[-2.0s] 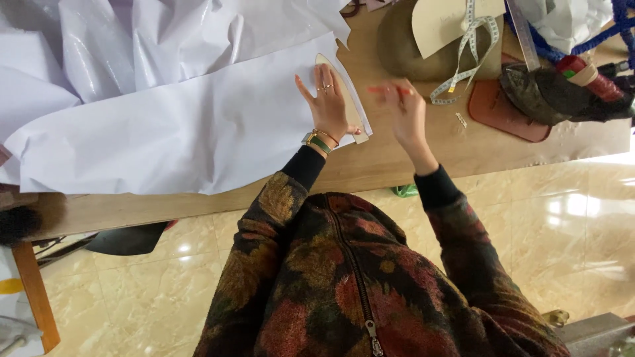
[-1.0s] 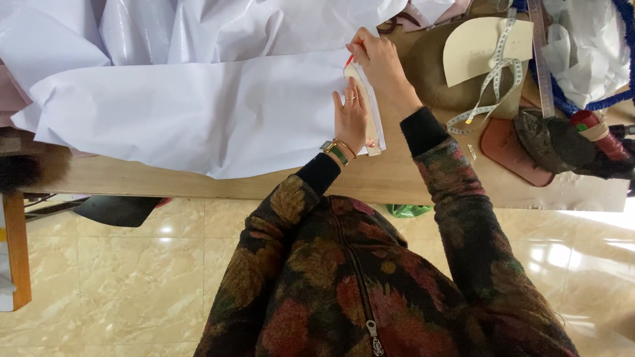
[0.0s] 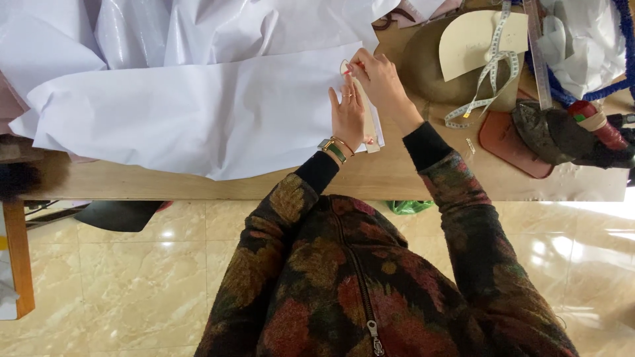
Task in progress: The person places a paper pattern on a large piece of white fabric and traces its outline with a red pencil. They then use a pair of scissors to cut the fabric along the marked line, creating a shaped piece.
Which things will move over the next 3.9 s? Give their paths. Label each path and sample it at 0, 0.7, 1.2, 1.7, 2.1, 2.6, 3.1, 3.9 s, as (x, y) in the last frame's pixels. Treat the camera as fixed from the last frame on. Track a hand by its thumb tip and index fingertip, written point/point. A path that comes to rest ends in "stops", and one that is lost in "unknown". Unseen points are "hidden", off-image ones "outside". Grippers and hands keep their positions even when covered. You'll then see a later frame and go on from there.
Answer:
curved cream paper pattern strip: (366, 111) (362, 105) (362, 109) (359, 87) (359, 83) (361, 100) stops
red pencil: (350, 69) (393, 113) (386, 125) (366, 94) (364, 98) (368, 114) (376, 142) (375, 142)
left hand: (372, 143)/(354, 80) (368, 128)/(353, 84) (359, 106)/(356, 71) (355, 79)/(358, 69) (358, 78)/(357, 69) (357, 97)/(355, 71) (355, 97)/(352, 70) (362, 131)/(357, 72)
right hand: (351, 65)/(356, 70) (401, 106)/(396, 110) (392, 123)/(386, 126) (366, 97)/(361, 92) (359, 89)/(355, 87) (369, 116)/(364, 115) (379, 145)/(376, 144) (378, 141)/(376, 143)

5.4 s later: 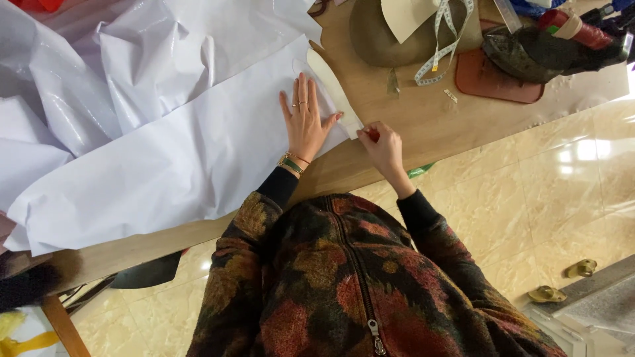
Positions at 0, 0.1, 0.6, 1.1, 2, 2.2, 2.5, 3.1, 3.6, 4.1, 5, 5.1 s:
curved cream paper pattern strip: (335, 91) (338, 88) (332, 83) (324, 98) stops
red pencil: (368, 130) (374, 126) (379, 115) (370, 98) (314, 39) (311, 40) (341, 49) (347, 64) (365, 71) (386, 115) (357, 137) (358, 126)
left hand: (343, 115)/(312, 80) (340, 113)/(312, 80) (313, 101)/(309, 90) (319, 95)/(307, 73) (322, 96)/(307, 71) (322, 97)/(306, 71) (322, 96)/(306, 71) (322, 95)/(308, 72) (323, 96)/(306, 71) (342, 120)/(308, 71) (343, 111)/(305, 74) (341, 104)/(306, 75)
right hand: (358, 132)/(367, 132) (365, 129)/(369, 127) (371, 116)/(373, 119) (367, 94)/(357, 98) (305, 35)/(312, 43) (301, 36)/(310, 45) (333, 43)/(337, 52) (341, 60)/(344, 68) (358, 68)/(360, 75) (380, 108)/(381, 116) (348, 139)/(356, 127) (343, 136)/(357, 125)

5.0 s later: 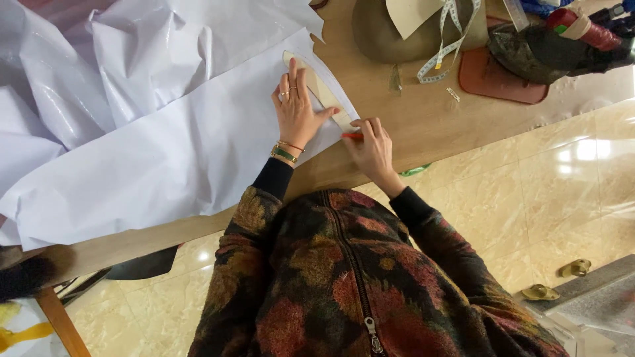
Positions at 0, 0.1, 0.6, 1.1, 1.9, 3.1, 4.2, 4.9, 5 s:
red pencil: (354, 135) (356, 124) (363, 121) (366, 128) (373, 135) (358, 143) (364, 141) stops
left hand: (341, 109)/(303, 69) (338, 101)/(303, 71) (328, 94)/(307, 65) (330, 94)/(304, 63) (339, 105)/(303, 63) (337, 100)/(301, 63) (346, 111)/(307, 63) stops
right hand: (345, 137)/(353, 125) (340, 134)/(354, 123) (356, 125)/(363, 128) (359, 129)/(366, 138) (370, 135)/(367, 131) (355, 134)/(356, 129) (365, 140)/(365, 127) stops

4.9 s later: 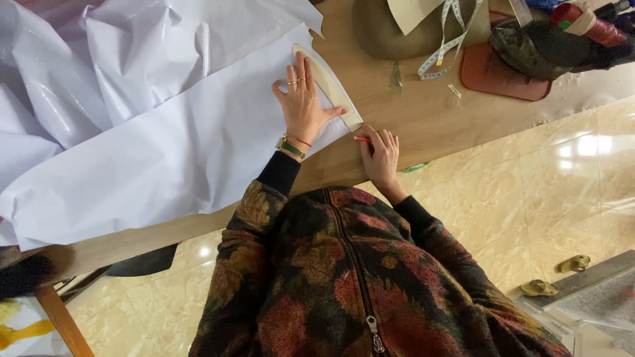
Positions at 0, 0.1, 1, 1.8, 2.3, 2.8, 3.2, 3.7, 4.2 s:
red pencil: (364, 139) (364, 139) (316, 38) (344, 83) (363, 107) (372, 124) (389, 121) (361, 107) (378, 104)
left hand: (349, 110)/(305, 59) (349, 110)/(305, 58) (345, 113)/(306, 61) (342, 114)/(306, 63) (356, 112)/(305, 60) (347, 115)/(305, 60) (349, 117)/(305, 59) (311, 89)/(300, 63) (326, 97)/(305, 76)
right hand: (365, 139)/(363, 125) (365, 140)/(363, 125) (319, 35)/(310, 40) (346, 83)/(347, 89) (362, 107)/(359, 110) (373, 124)/(367, 126) (389, 119)/(381, 131) (349, 116)/(362, 103) (352, 118)/(375, 104)

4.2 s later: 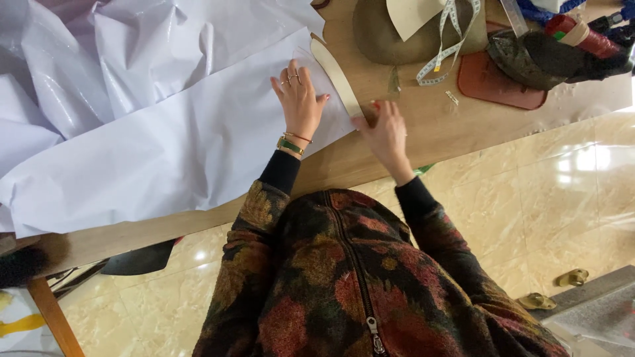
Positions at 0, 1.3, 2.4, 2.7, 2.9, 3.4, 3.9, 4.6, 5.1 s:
curved cream paper pattern strip: (339, 79) (413, 103) outside stops
red pencil: (377, 105) (450, 134) (590, 17) (581, 25) (592, 22) (605, 14) (600, 29) (533, 79) (535, 84)
small triangular blade: (394, 81) hidden (402, 75) (436, 65) (431, 67) (428, 64) (436, 72) (399, 84) (399, 84)
left hand: (327, 98)/(306, 75) (349, 108)/(345, 100) (413, 83)/(411, 85) (431, 65)/(434, 63) (425, 61)/(429, 66) (430, 56)/(433, 66) (437, 66)/(439, 75) (451, 95)/(447, 92) (452, 99)/(451, 98)
right hand: (352, 118)/(374, 105) (436, 132)/(436, 134) (538, 10)/(510, 13) (514, 29)/(489, 43) (512, 30)/(492, 42) (516, 29)/(490, 42) (501, 43)/(480, 57) (504, 83)/(502, 84) (524, 89)/(560, 81)

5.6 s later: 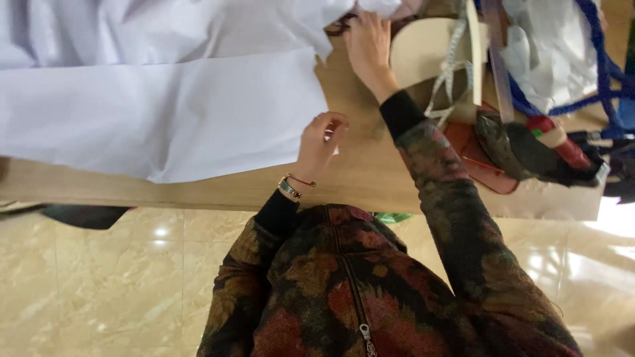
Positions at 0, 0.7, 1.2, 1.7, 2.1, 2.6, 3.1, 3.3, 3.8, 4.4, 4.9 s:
large dark scissors: (339, 24) (336, 30) (364, 53) (383, 183) (359, 211) (340, 198) (339, 194) (337, 194) (338, 194) (338, 186) (337, 187)
left hand: (343, 127)/(347, 125) (306, 127)/(298, 106) (308, 129)/(288, 103) (313, 147)/(287, 100) (318, 143)/(289, 98) (317, 142)/(287, 97) (317, 142)/(286, 96) (317, 141)/(287, 96) (313, 134)/(287, 95) (314, 136)/(288, 95) (306, 125)/(287, 94)
right hand: (347, 31)/(353, 30) (355, 22)/(358, 10) (414, 78)/(427, 68) (366, 211)/(378, 174) (374, 219)/(359, 208) (351, 208)/(348, 193) (346, 204)/(345, 191) (344, 203)/(340, 199) (345, 202)/(343, 190) (344, 193)/(344, 181) (343, 195)/(342, 183)

